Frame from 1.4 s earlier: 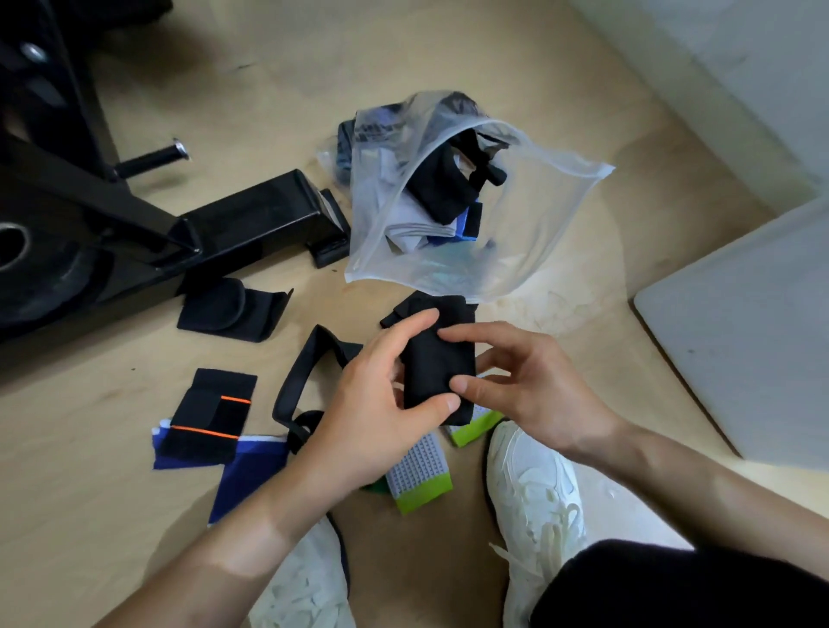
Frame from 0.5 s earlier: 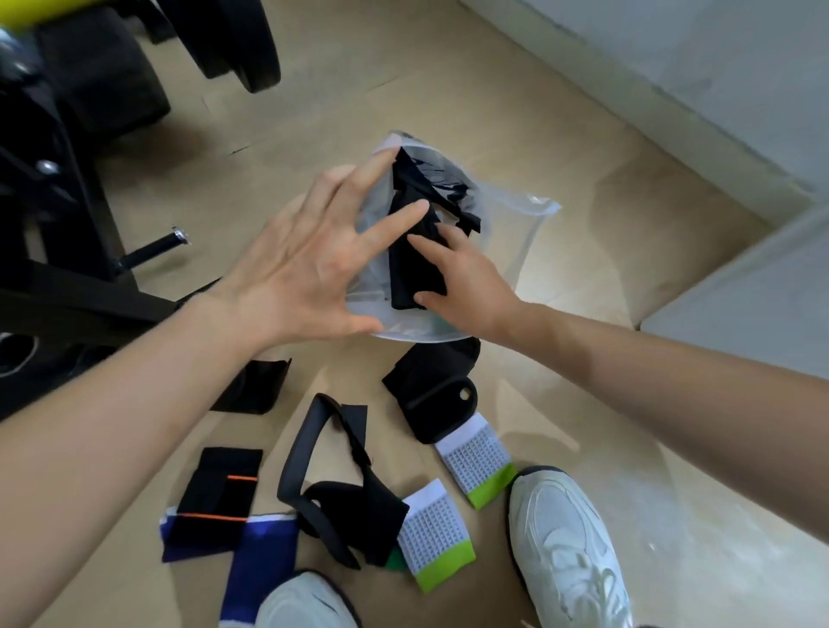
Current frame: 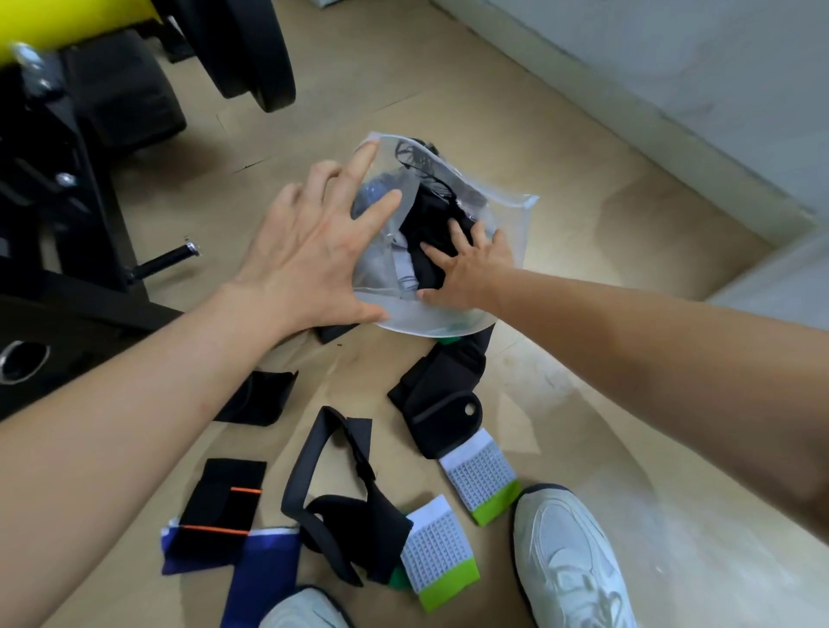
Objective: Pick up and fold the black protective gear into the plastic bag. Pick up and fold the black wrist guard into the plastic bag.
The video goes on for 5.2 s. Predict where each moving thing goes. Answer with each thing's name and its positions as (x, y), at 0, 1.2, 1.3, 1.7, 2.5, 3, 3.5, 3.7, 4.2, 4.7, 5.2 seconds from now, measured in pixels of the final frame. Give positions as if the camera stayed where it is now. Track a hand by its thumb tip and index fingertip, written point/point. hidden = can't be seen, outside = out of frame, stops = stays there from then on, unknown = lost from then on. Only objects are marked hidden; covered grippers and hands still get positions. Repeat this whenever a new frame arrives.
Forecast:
black fabric protective sleeve: (434, 243) (432, 275) stops
translucent plastic zip bag: (438, 236) (439, 266) stops
black wrist guard with strap: (442, 404) (442, 404) (436, 413) (448, 510) (427, 466) (418, 449) (394, 508) (383, 490) (415, 496) (393, 482) (407, 508)
white wristband with lime edge: (481, 477) (481, 477) (481, 477) (474, 558) (438, 615) stops
left hand: (387, 313)/(390, 189) (413, 514)/(380, 452) (402, 508)/(376, 453) (426, 533)/(426, 495) (362, 497)/(357, 491) (313, 500)/(321, 478) (325, 452)/(318, 445) (329, 439)/(329, 438) (355, 438)/(373, 431) (348, 440)/(352, 425) (377, 465)/(379, 448)
right hand: (416, 291)/(423, 238) (452, 449)/(434, 397) (450, 446)/(448, 430) (471, 507)/(463, 505) (521, 402)/(544, 406) (523, 391)/(528, 397) (464, 492)/(464, 477) (448, 500)/(448, 495) (420, 477)/(435, 450) (438, 501)/(414, 432) (436, 510)/(416, 459)

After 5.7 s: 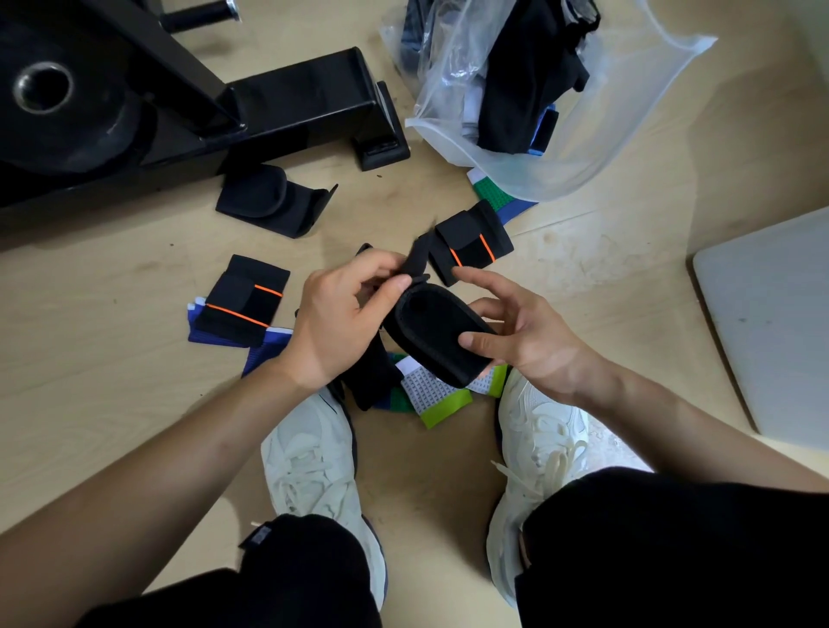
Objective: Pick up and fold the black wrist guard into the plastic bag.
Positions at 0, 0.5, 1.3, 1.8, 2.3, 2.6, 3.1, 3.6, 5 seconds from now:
translucent plastic zip bag: (535, 85) (535, 85) (535, 85) (535, 85) (535, 85) (535, 85) (535, 85) (535, 85) (538, 69)
black wrist guard with strap: (438, 329) (428, 317) (419, 280) (455, 307) (444, 307) (435, 324) (455, 317) (438, 321) (524, 94)
left hand: (398, 275)/(405, 262) (373, 247)/(359, 228) (379, 239)/(392, 244) (415, 302)/(422, 310) (432, 287)/(436, 291) (434, 284)/(437, 272) (444, 314)/(443, 322) (423, 281)/(439, 302) (463, 104)/(466, 16)
right hand: (461, 338)/(454, 280) (466, 337)/(454, 313) (494, 292)/(477, 295) (509, 295)/(528, 256) (478, 329)/(470, 257) (462, 294)/(468, 247) (492, 261)/(495, 259) (456, 335)/(443, 319) (523, 118)/(522, 71)

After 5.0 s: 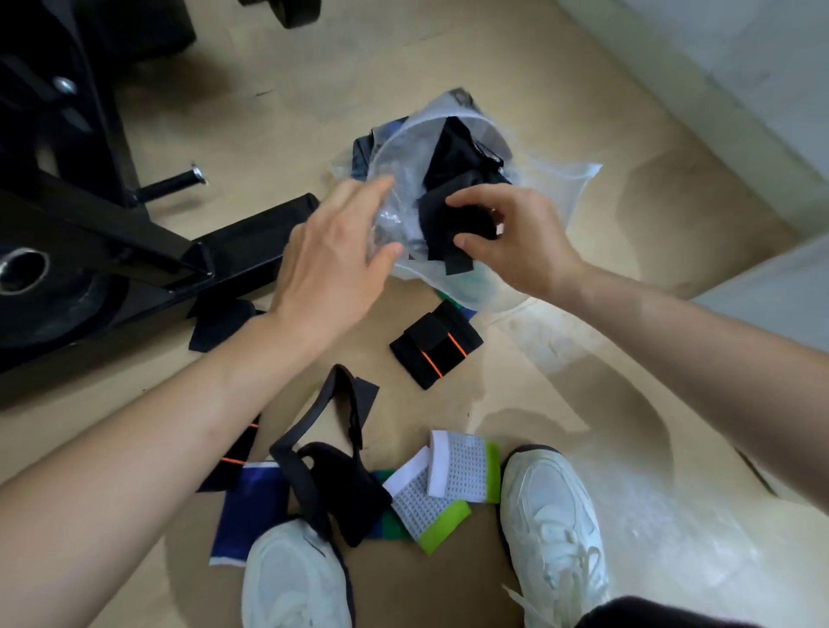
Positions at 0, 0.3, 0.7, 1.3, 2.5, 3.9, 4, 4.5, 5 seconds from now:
translucent plastic zip bag: (464, 201) (451, 207) (456, 209) (463, 231) stops
black wrist guard with strap: (453, 227) (398, 207) (396, 226) (397, 227) hidden hidden hidden hidden hidden
black wrist guard with strap: (350, 489) (350, 489) (350, 489) (350, 489) (417, 451) (445, 452) (450, 449) (429, 456) (410, 433)
long black ankle guard wrap: (290, 451) (290, 451) (290, 451) (290, 451) (239, 471) (225, 510) (237, 509) (191, 560) (191, 560)
left hand: (401, 242)/(391, 176) (380, 228)/(358, 124) (394, 243)/(364, 135) (386, 294)/(382, 234) (271, 398)/(277, 384) (297, 383)/(286, 410) (311, 385)/(303, 381) (386, 422)/(384, 419) (336, 407)/(334, 416)
right hand: (460, 240)/(451, 202) (417, 235)/(389, 194) (409, 234)/(369, 203) (453, 304)/(449, 297) (426, 403)/(427, 409) (447, 417)/(454, 421) (452, 413)/(457, 417) (431, 427)/(431, 422) (463, 422)/(465, 415)

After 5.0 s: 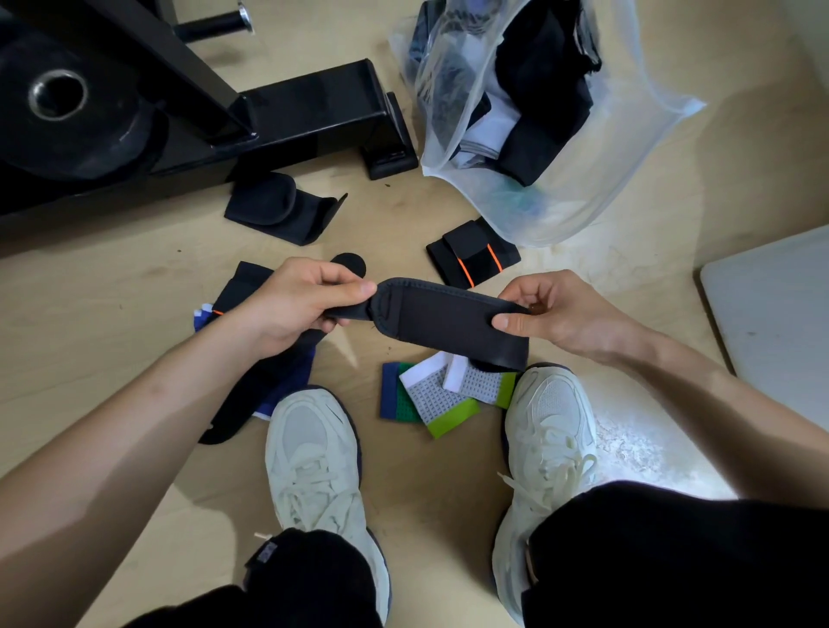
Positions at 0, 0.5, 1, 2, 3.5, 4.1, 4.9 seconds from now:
black wrist guard with strap: (447, 321) (422, 293) (415, 282) (433, 351) (426, 346) (423, 340) (464, 322)
left hand: (376, 287)/(371, 297) (324, 272)/(315, 247) (307, 249)/(292, 249) (437, 317)/(424, 313) (416, 325)/(421, 334) (420, 327)/(421, 315) (447, 312)/(449, 280)
right hand: (495, 325)/(497, 319) (518, 331)/(518, 329) (517, 320)/(516, 321) (464, 325)/(459, 292) (460, 335)/(457, 327) (449, 368)/(437, 350) (483, 326)/(482, 292)

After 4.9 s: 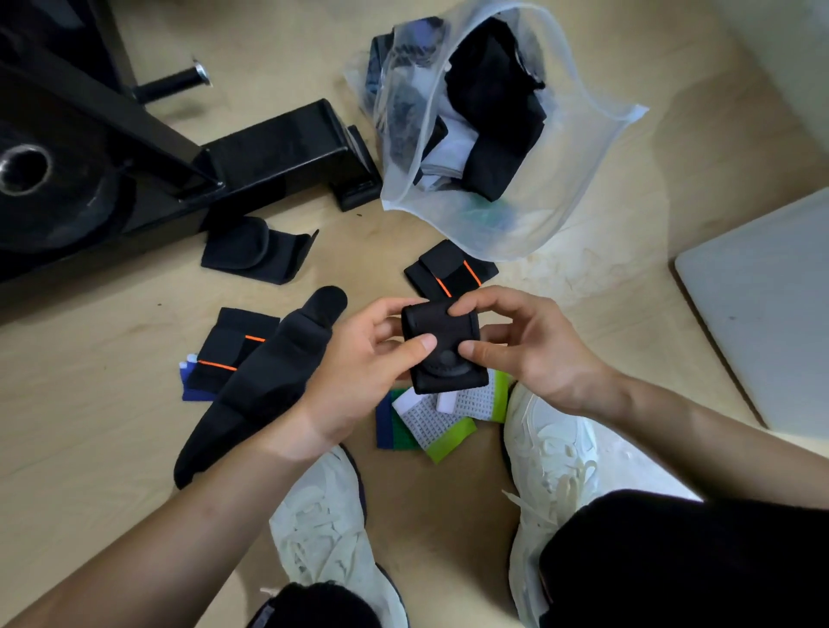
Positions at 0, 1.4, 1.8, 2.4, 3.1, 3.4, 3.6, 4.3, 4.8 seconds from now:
translucent plastic zip bag: (492, 132) (467, 113) (484, 143) stops
black wrist guard with strap: (444, 346) (405, 112) (418, 126) stops
long black ankle guard wrap: (259, 386) (259, 386) (259, 386) (268, 376) (359, 385) (397, 379) (412, 386) (401, 397) (396, 393)
left hand: (427, 337)/(425, 305) (395, 121)/outside (360, 169)/(358, 94) (283, 381)/(260, 356) (368, 400)/(371, 382) (336, 416)/(361, 402) (329, 408)/(340, 398) (399, 357)/(393, 346) (381, 341)/(362, 320)
right hand: (463, 347)/(457, 314) (411, 133)/(407, 62) (442, 166)/(436, 138) (380, 370)/(374, 342) (399, 332)/(409, 335) (452, 325)/(451, 313) (468, 336)/(455, 313) (415, 392)/(411, 364) (416, 400)/(401, 324)

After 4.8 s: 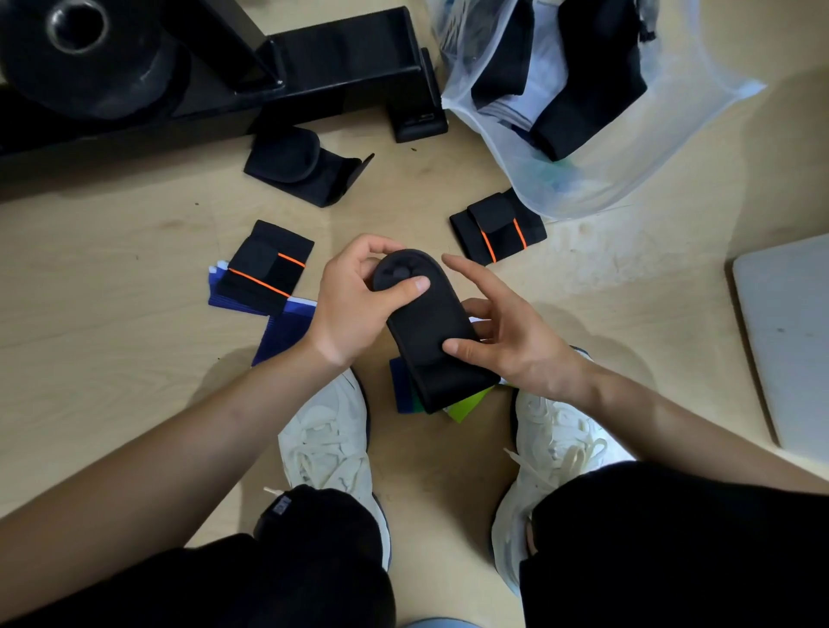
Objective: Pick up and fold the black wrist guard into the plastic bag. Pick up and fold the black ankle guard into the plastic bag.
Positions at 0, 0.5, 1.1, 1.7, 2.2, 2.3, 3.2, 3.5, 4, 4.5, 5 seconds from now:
translucent plastic zip bag: (587, 93) (587, 93) (587, 93) (587, 93) (584, 47) (581, 39) (582, 48) (582, 67) stops
long black ankle guard wrap: (433, 331) (435, 326) (465, 321) (534, 246) (545, 101) (532, 64) (499, 17) (504, 46) stops
black guard with folded end: (303, 166) (303, 166) (303, 166) (303, 166) (303, 166) (303, 166) (303, 166) (303, 166) (303, 166) (362, 232) (414, 257)
left hand: (421, 280)/(405, 255) (412, 271)/(409, 266) (465, 356)/(466, 326) (446, 197)/(448, 165) (492, 74)/outside (481, 59)/outside (470, 40)/outside (405, 63)/outside (356, 252)/(359, 206) (384, 304)/(401, 279) (401, 303)/(398, 281)
right hand: (447, 344)/(445, 266) (458, 352)/(445, 322) (479, 315)/(490, 295) (552, 253)/(555, 201) (553, 110)/(563, 45) (541, 81)/(545, 16) (490, 43)/outside (524, 187)/(510, 184) (410, 260)/(404, 219) (416, 276)/(413, 257) (455, 267)/(448, 258)

